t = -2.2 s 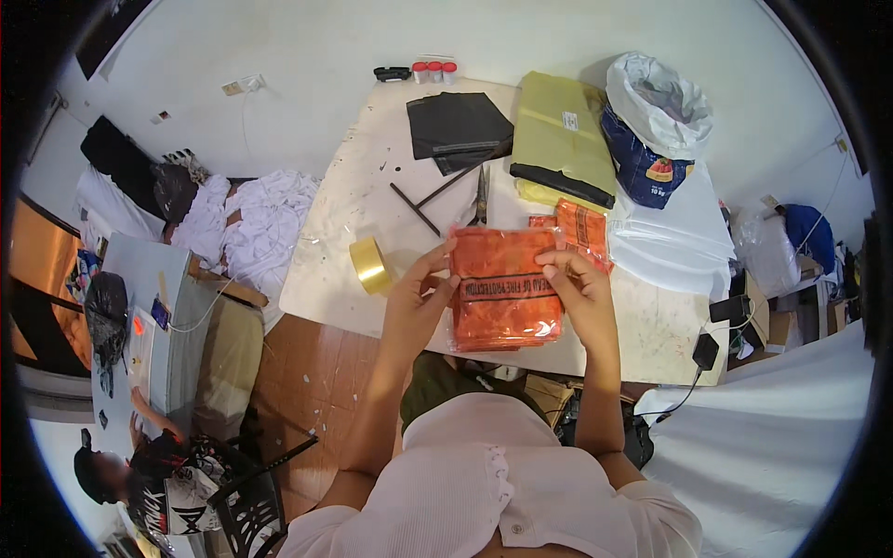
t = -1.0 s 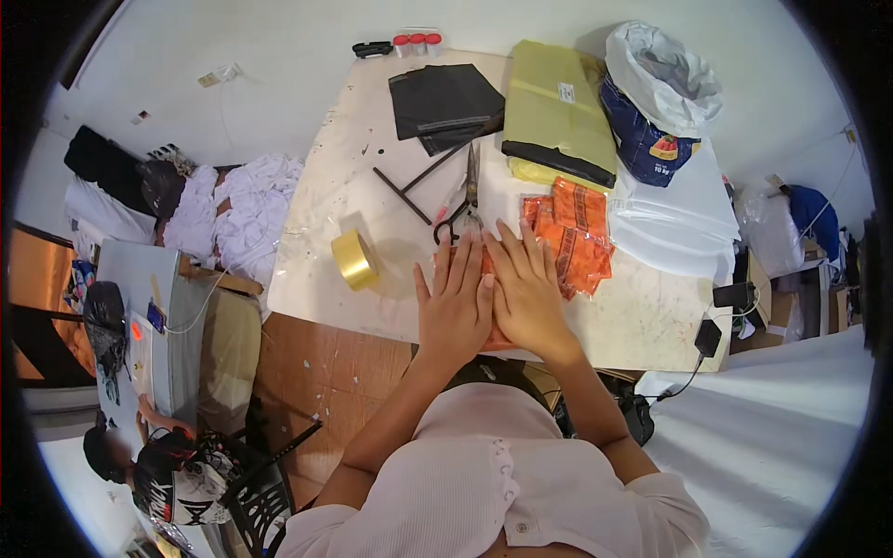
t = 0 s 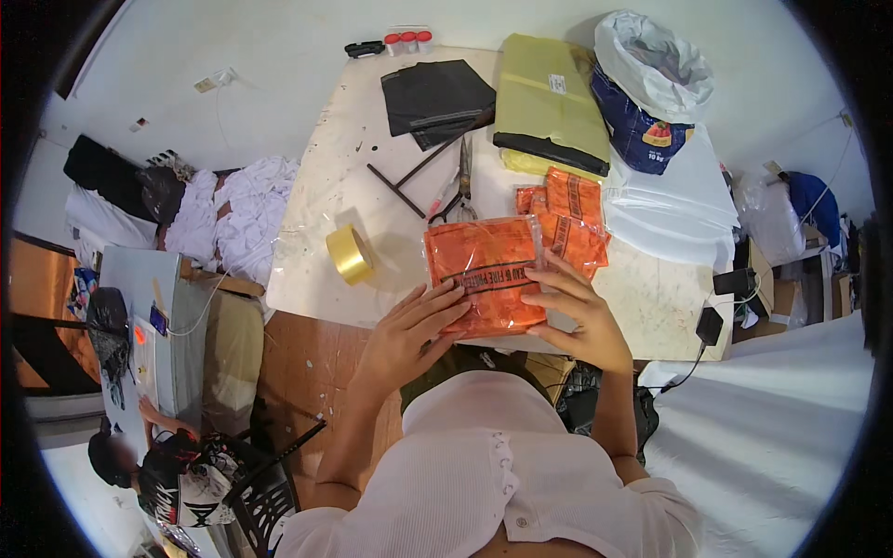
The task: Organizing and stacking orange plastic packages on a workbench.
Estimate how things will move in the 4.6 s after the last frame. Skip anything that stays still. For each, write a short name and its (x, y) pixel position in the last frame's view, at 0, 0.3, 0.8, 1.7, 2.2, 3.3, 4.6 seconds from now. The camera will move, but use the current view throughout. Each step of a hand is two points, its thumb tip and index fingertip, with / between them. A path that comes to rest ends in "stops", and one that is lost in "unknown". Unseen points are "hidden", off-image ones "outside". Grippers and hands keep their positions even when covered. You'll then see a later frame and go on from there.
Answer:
orange plastic package: (484, 276) (485, 266) (490, 255) (491, 274) (500, 277) hidden hidden
orange plastic package: (573, 198) (573, 198) (573, 198) (573, 198) (587, 204) (494, 264) (501, 272)
left hand: (453, 335)/(467, 301) (454, 310)/(461, 289) (453, 263)/(452, 241) (444, 232)/(443, 213) (430, 230)/(427, 205) (452, 233)/(421, 184) (482, 263)/(472, 226)
right hand: (535, 333)/(526, 300) (546, 310)/(540, 291) (554, 276)/(554, 260) (605, 219)/(599, 217) (610, 212)/(614, 215) (539, 250)/(545, 245) (503, 256)/(498, 218)

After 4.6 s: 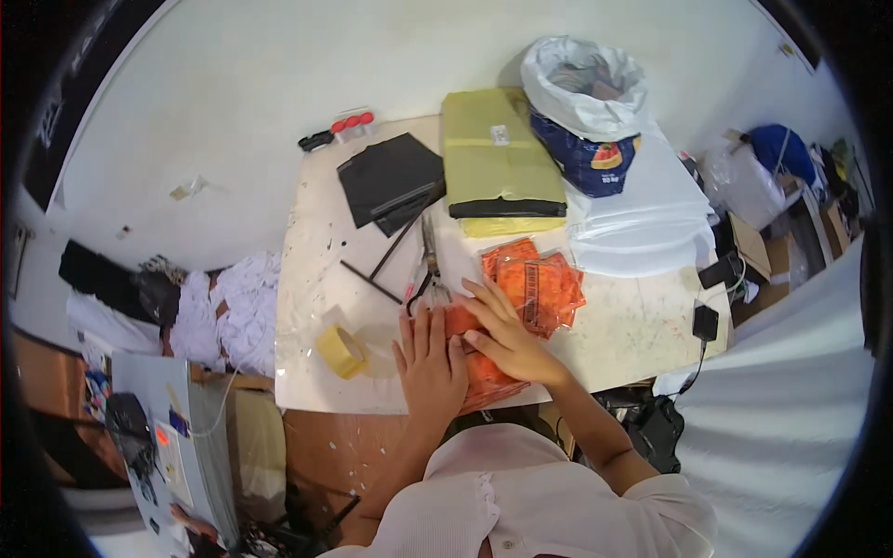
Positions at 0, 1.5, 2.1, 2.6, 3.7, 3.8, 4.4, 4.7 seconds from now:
stack of orange packages: (477, 370) (477, 370) (477, 370) (477, 370) (465, 359) (466, 361) (478, 352) (470, 351)
orange plastic package: (536, 290) (492, 296) (471, 338) (476, 294) (461, 339) (462, 340) (475, 331) (465, 330)
left hand: (455, 341)/(439, 308) (435, 307)/(395, 258) (426, 339)/(405, 305) (412, 286)/(398, 257) (391, 352)/(419, 330) (398, 352)/(424, 329) (402, 349)/(412, 330) (402, 363)/(414, 334)
right hand: (472, 330)/(461, 296) (556, 317)/(575, 280) (515, 312)/(515, 307) (535, 265)/(534, 259) (503, 337)/(503, 280) (502, 332)/(502, 282) (532, 302)/(503, 289) (521, 318)/(485, 309)

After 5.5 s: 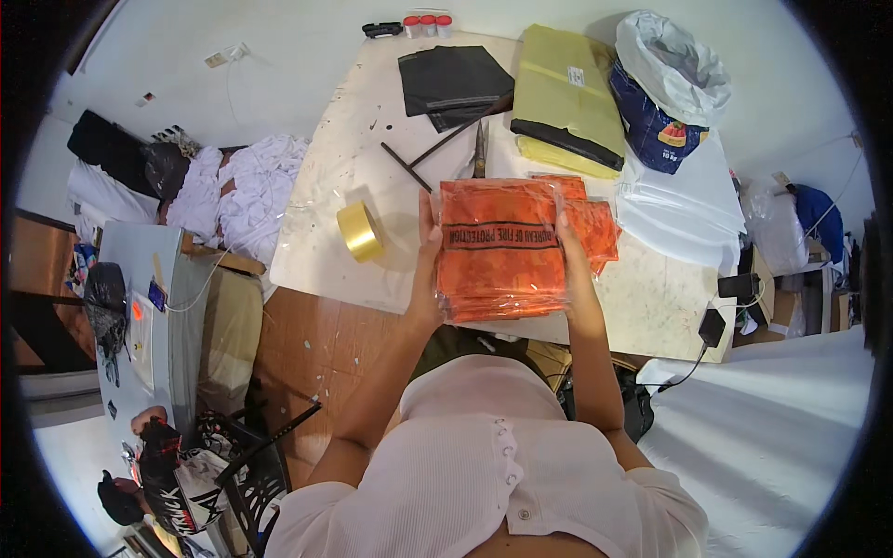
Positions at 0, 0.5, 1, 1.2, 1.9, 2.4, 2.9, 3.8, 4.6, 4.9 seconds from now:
orange plastic package: (593, 232) (593, 232) (593, 232) (593, 232) (593, 232) (593, 232) (593, 232) (593, 232) (579, 233) (616, 241)
left hand: (435, 229)/(429, 192) (485, 322)/(424, 248) (502, 323)/(479, 303) (507, 323)/(484, 298) (421, 205)/(441, 174) (450, 207)/(447, 188) (441, 198)/(440, 178) (490, 226)/(481, 202) (491, 213)/(463, 184) (504, 227)/(484, 169)
right hand: (587, 207)/(543, 195) (587, 167)/(544, 153) (565, 177)/(537, 169) (571, 183)/(534, 176) (596, 197)/(561, 177) (555, 226)/(548, 181) (574, 187)/(552, 178) (502, 218)/(502, 196) (590, 233)/(617, 239) (634, 238)/(635, 244)

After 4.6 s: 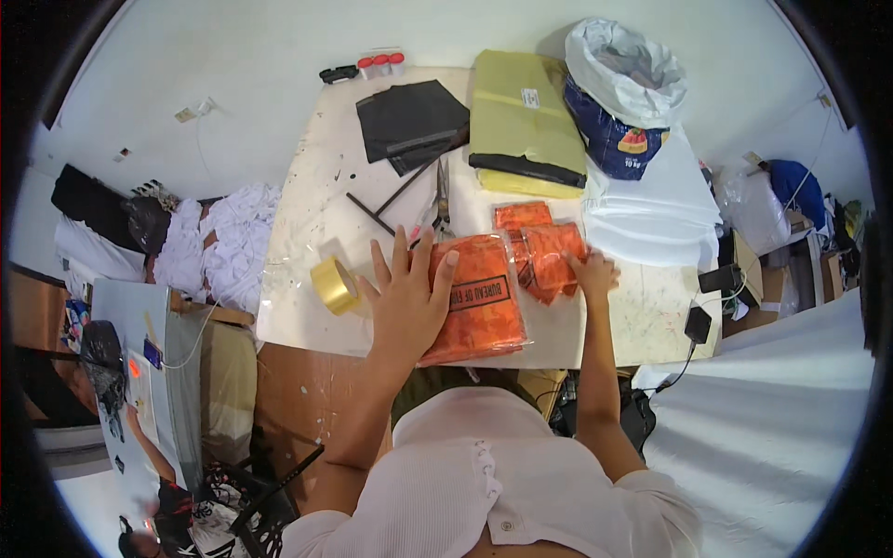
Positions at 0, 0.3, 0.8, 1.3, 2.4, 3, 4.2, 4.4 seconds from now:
orange plastic package: (553, 255) (588, 261) (503, 279) (445, 274) (457, 282) (471, 280) (470, 292) (470, 296)
left hand: (452, 261)/(425, 233) (459, 279)/(436, 223) (437, 263)/(470, 248) (421, 243)/(424, 220) (419, 263)/(399, 245) (410, 248)/(397, 224) (454, 262)/(435, 226) (455, 266)/(439, 228)
right hand: (564, 255)/(592, 256) (605, 256)/(608, 261) (549, 396)/(556, 371) (478, 258)/(472, 160) (507, 273)/(509, 266) (523, 260)/(532, 211) (473, 252)/(468, 219) (473, 255)/(467, 224)

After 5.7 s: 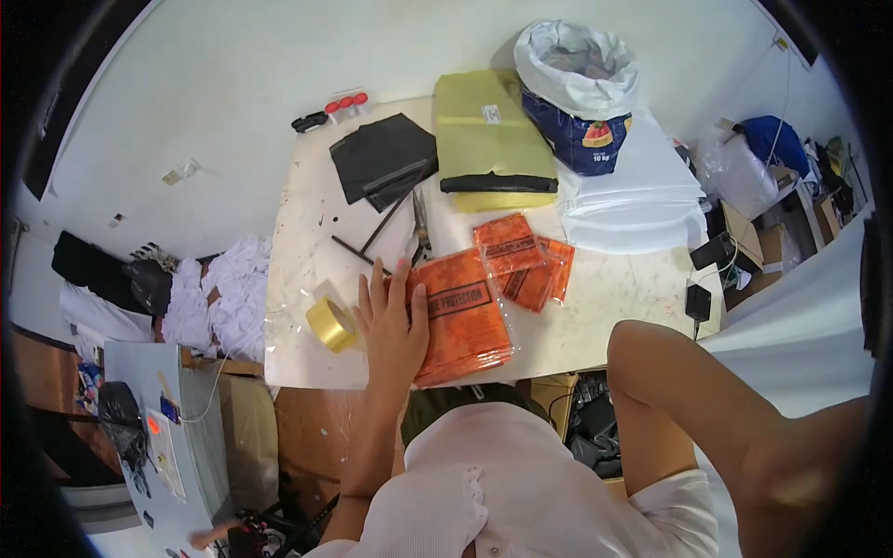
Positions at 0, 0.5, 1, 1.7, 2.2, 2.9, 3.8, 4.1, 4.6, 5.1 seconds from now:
orange plastic package: (508, 244) (508, 244) (508, 244) (526, 192) (451, 135) (451, 284) (433, 291) (454, 308) (449, 344) (459, 285)

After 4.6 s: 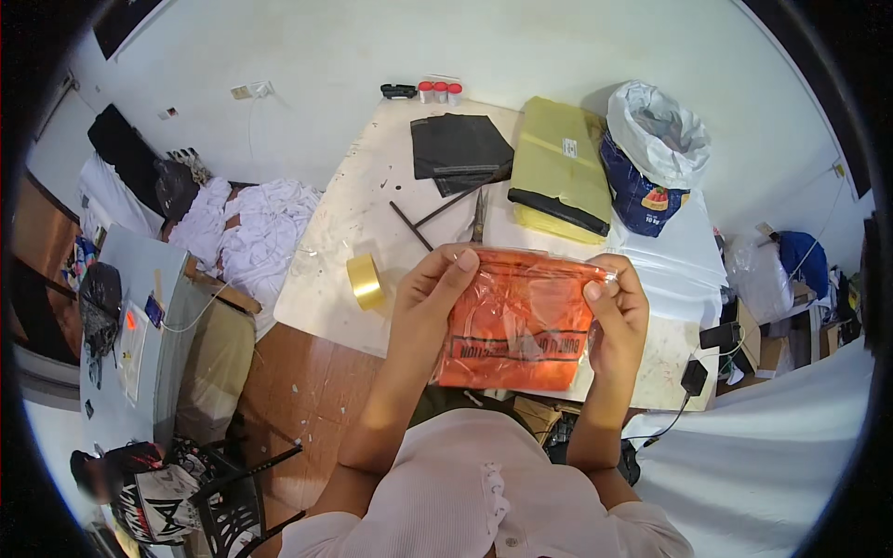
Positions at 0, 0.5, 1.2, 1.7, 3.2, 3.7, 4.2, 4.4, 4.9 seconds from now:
orange plastic package: (513, 321) (532, 276) (503, 294) (502, 296) (504, 306) (502, 307) (505, 316) stops
left hand: (473, 259)/(479, 245) (483, 258)/(486, 229) (453, 281)/(458, 246) (464, 245)/(460, 230) (476, 263)/(469, 255) (479, 270)/(476, 260) (479, 286)/(486, 274) (478, 288)/(485, 275) (457, 266)/(468, 246)
right hand: (585, 283)/(591, 253) (585, 235)/(591, 214) (544, 254)/(539, 239) (525, 247)/(524, 235) (522, 258)/(515, 248) (507, 233)/(469, 253) (482, 272)/(461, 302) (481, 269)/(452, 294) (615, 227)/(588, 222)

